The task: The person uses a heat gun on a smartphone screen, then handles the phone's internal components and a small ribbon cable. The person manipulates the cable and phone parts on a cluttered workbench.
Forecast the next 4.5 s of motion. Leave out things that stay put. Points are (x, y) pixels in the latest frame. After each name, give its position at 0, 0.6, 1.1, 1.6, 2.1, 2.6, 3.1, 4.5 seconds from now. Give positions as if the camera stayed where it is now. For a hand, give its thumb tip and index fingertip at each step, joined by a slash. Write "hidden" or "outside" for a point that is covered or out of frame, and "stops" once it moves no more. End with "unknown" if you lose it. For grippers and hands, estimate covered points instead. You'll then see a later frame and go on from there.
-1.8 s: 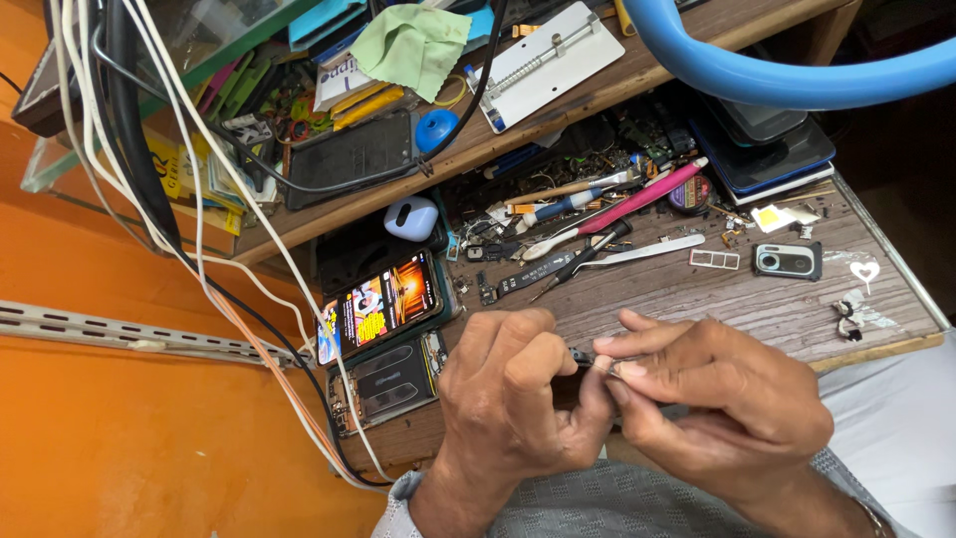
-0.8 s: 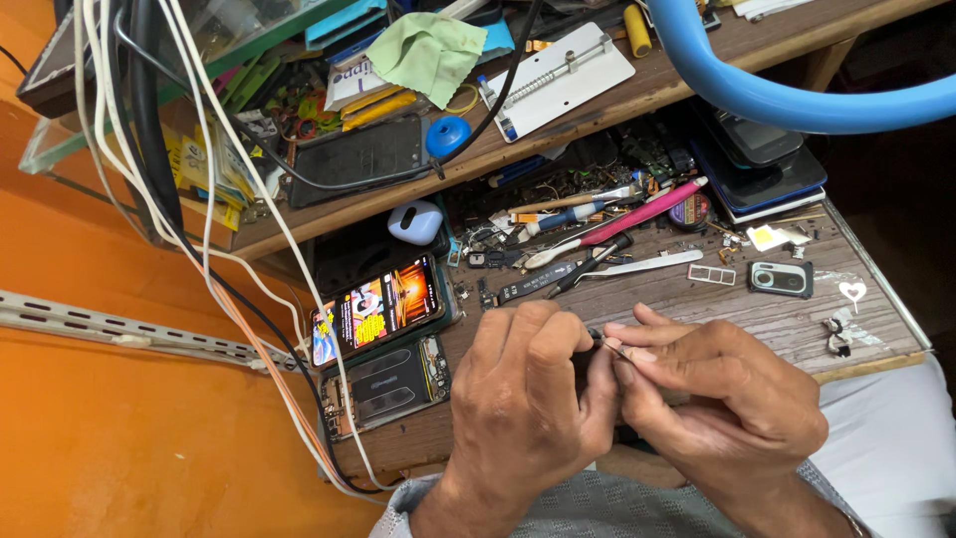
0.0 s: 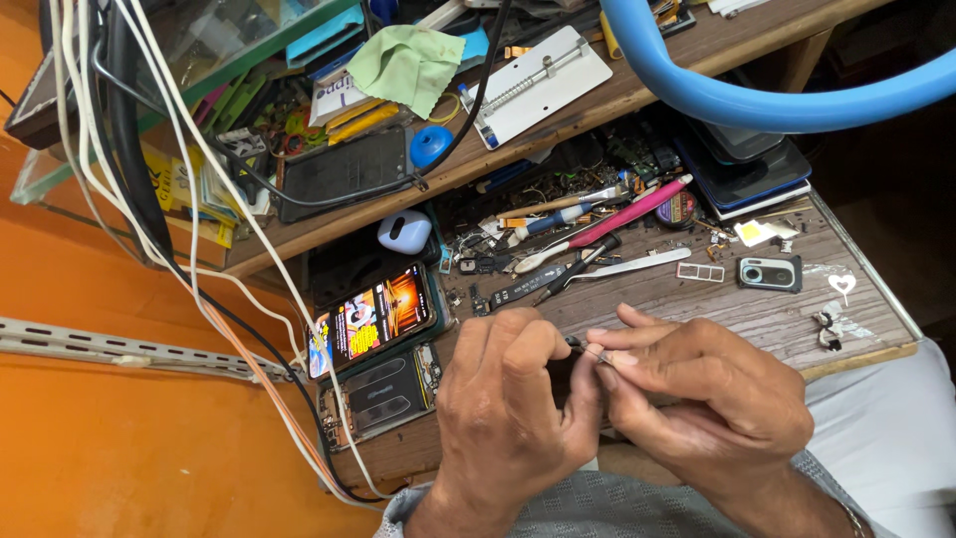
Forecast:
black smartphone: (563, 369) (562, 375) (592, 374) (591, 369) (583, 375) (582, 379) (586, 375) (596, 367)
left hand: (587, 350)/(553, 332) (590, 355)/(552, 338) (567, 358)/(553, 339) (573, 359)/(554, 332) (575, 361)/(554, 337) (572, 361)/(553, 334) (572, 355)/(551, 337) (587, 346)/(552, 332)

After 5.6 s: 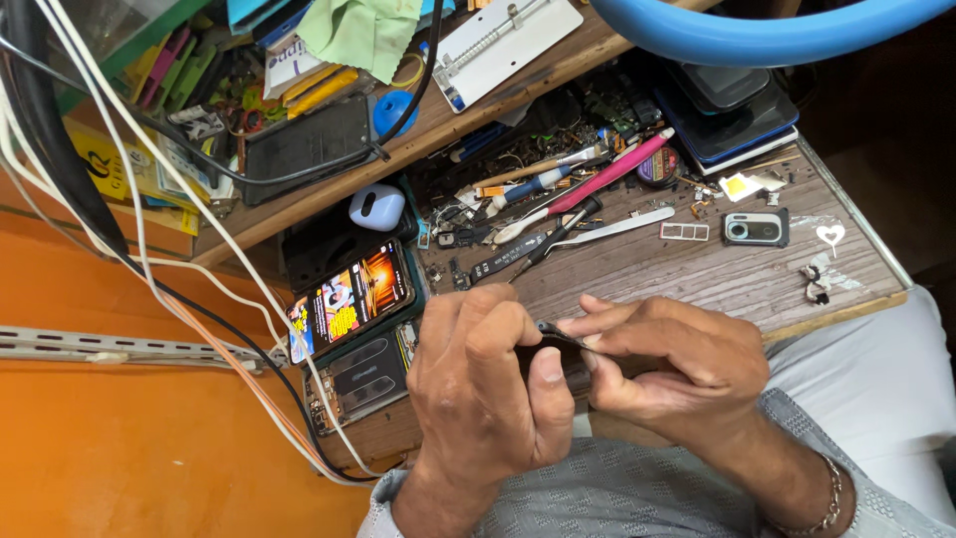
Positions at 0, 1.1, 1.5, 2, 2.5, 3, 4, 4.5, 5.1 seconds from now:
black smartphone: (568, 359) (548, 355) (540, 353) (539, 351) (540, 355) (552, 369) (551, 363) (550, 365) (562, 359)
thin metal pry blade: (577, 342) (576, 347) (570, 355) (563, 348) (570, 336) (566, 346) (585, 383) (582, 388) (597, 348)
left hand: (551, 343)/(524, 318) (544, 352)/(522, 315) (540, 355)/(520, 318) (538, 362)/(524, 320) (538, 362)/(521, 315) (535, 371)/(520, 327) (546, 384)/(523, 367) (537, 383)/(515, 368) (536, 369)/(516, 348)
right hand: (583, 355)/(597, 339) (570, 361)/(595, 348) (566, 374)/(587, 355) (560, 380)/(572, 355) (577, 342)/(597, 336) (577, 358)/(588, 334) (593, 387)/(609, 369) (590, 398)/(605, 377) (606, 363)/(629, 343)

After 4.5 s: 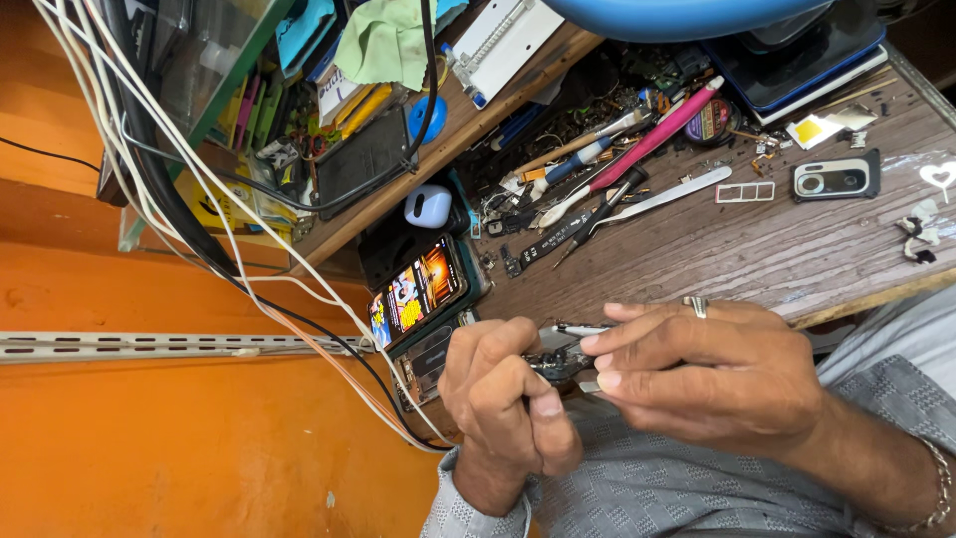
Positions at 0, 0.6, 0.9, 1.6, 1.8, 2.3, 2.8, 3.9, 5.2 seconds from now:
black smartphone: (560, 363) (569, 358) (564, 356) (531, 330) hidden hidden hidden (505, 321) (505, 324)
thin metal pry blade: (592, 386) (605, 345) (600, 336) (620, 277) (622, 271) (588, 295) (577, 302) (565, 294) (581, 289)
left hand: (549, 382)/(525, 368) (545, 368)/(522, 349) (560, 346)/(513, 327) (552, 321)/(507, 309) (544, 322)/(499, 306) (534, 329)/(485, 301) (535, 333)/(480, 298) (571, 319)/(467, 318) (554, 320)/(465, 297)
right hand: (603, 395)/(611, 375) (616, 359)/(635, 339) (619, 344)/(631, 318) (624, 284)/(631, 274) (628, 280)/(635, 271) (596, 299)/(592, 288) (584, 302)/(582, 291) (569, 292)/(567, 277) (582, 290)/(583, 279)

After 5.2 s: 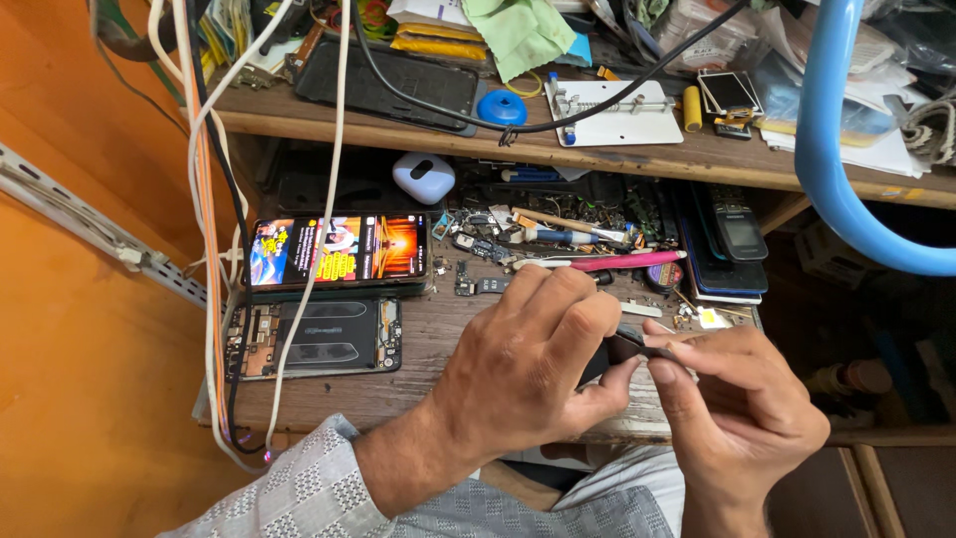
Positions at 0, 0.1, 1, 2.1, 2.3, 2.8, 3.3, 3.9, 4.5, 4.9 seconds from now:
black smartphone: (605, 353) (605, 354) (625, 349) (624, 355) (626, 357) (624, 359) (624, 333) (619, 310) stops
thin metal pry blade: (660, 354) (666, 352) (664, 358) (663, 373) (663, 373) (663, 375) (665, 335) (660, 309) (652, 318) (651, 317)
left hand: (633, 368)/(610, 312) (633, 369)/(610, 311) (636, 362)/(619, 311) (634, 373)/(618, 320) (635, 373)/(618, 321) (641, 373)/(617, 325) (644, 341)/(616, 295) (636, 329)/(611, 263) stops
right hand: (656, 355)/(674, 348) (665, 351)/(681, 348) (666, 356)/(693, 348) (668, 370)/(688, 362) (668, 369)/(692, 364) (668, 370)/(697, 361) (668, 333)/(694, 336) (658, 313)/(680, 321) (650, 331)/(669, 336) (655, 333)/(669, 336)

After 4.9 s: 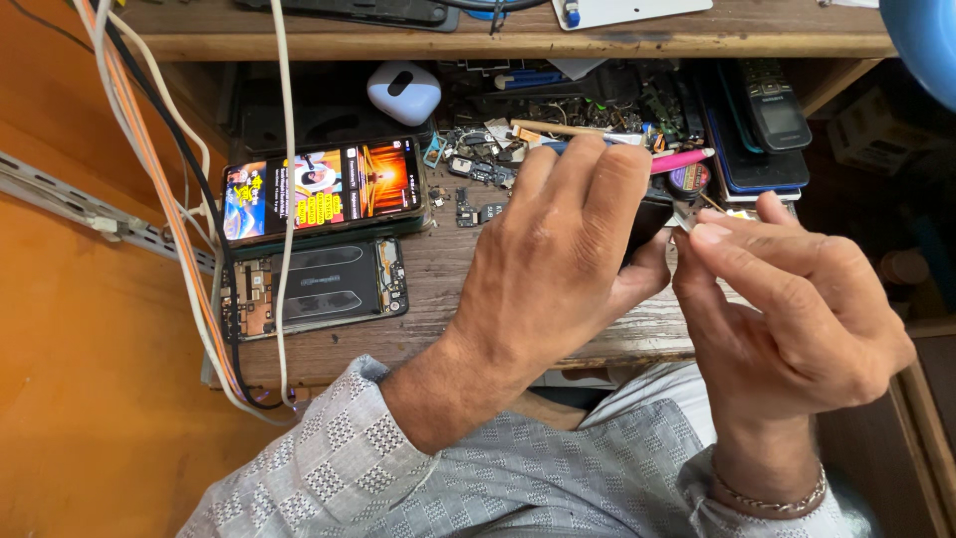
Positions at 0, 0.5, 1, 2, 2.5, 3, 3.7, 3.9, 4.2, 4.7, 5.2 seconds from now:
black smartphone: (647, 220) (644, 221) (644, 223) (648, 229) (647, 238) (641, 240) (652, 235) (651, 239) (650, 247) (654, 250) (660, 248)
thin metal pry blade: (684, 218) (683, 216) (674, 219) (688, 218) (703, 222) (684, 242) (694, 233) (696, 235) (700, 243) (705, 242) (708, 240)
left hand: (659, 243)/(634, 165) (655, 242)/(631, 162) (663, 238)/(636, 164) (646, 235)/(648, 171) (651, 243)/(647, 181) (663, 246)/(641, 188) (667, 244)/(652, 184) (669, 247)/(656, 192) (670, 256)/(658, 205) (667, 257)/(664, 203) (675, 256)/(666, 207)
right hand: (688, 237)/(708, 237) (687, 238)/(708, 234) (673, 237)/(691, 230) (704, 240)/(725, 217) (712, 238)/(739, 236) (690, 241)/(716, 254) (690, 235)/(722, 245) (691, 242)/(725, 249) (696, 249)/(735, 259) (688, 251)/(729, 272) (693, 246)/(728, 264)

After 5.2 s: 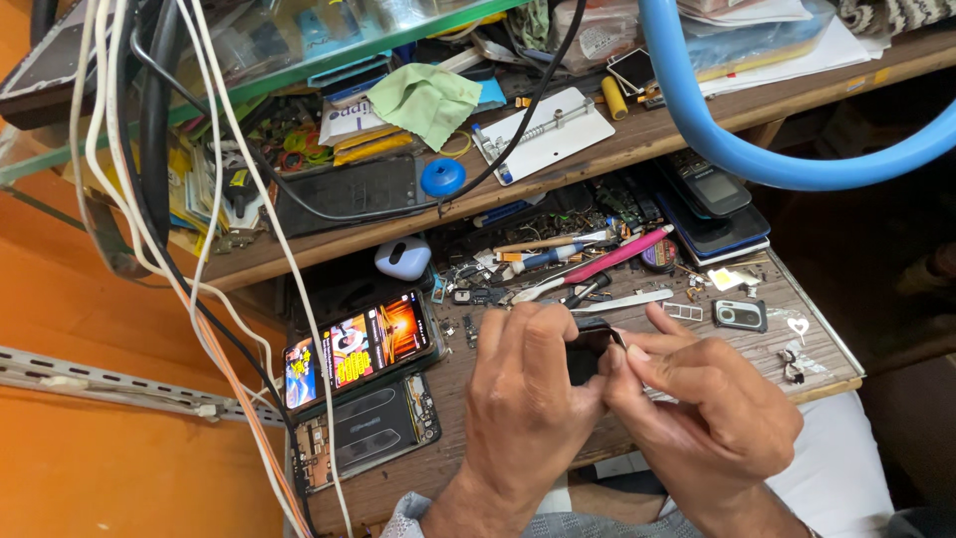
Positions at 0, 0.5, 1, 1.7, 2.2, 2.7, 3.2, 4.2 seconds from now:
black smartphone: (586, 353) (585, 355) (580, 358) (581, 362) (581, 357) (572, 332) (572, 331) (561, 331)
thin metal pry blade: (618, 339) (617, 341) (618, 339) (624, 349) (625, 355) (596, 324) (594, 324) (587, 311)
left hand: (610, 352)/(570, 325) (605, 349)/(570, 327) (611, 348)/(568, 329) (618, 358)/(568, 335) (608, 352)/(567, 329) (589, 332)/(550, 299) (586, 332)/(548, 297) (569, 325)/(538, 290)
right hand: (611, 345)/(638, 357) (607, 347)/(634, 359) (625, 348)/(642, 348) (636, 357)/(651, 358) (642, 354)/(650, 346) (623, 332)/(613, 337) (612, 338)/(602, 340) (622, 335)/(596, 317)

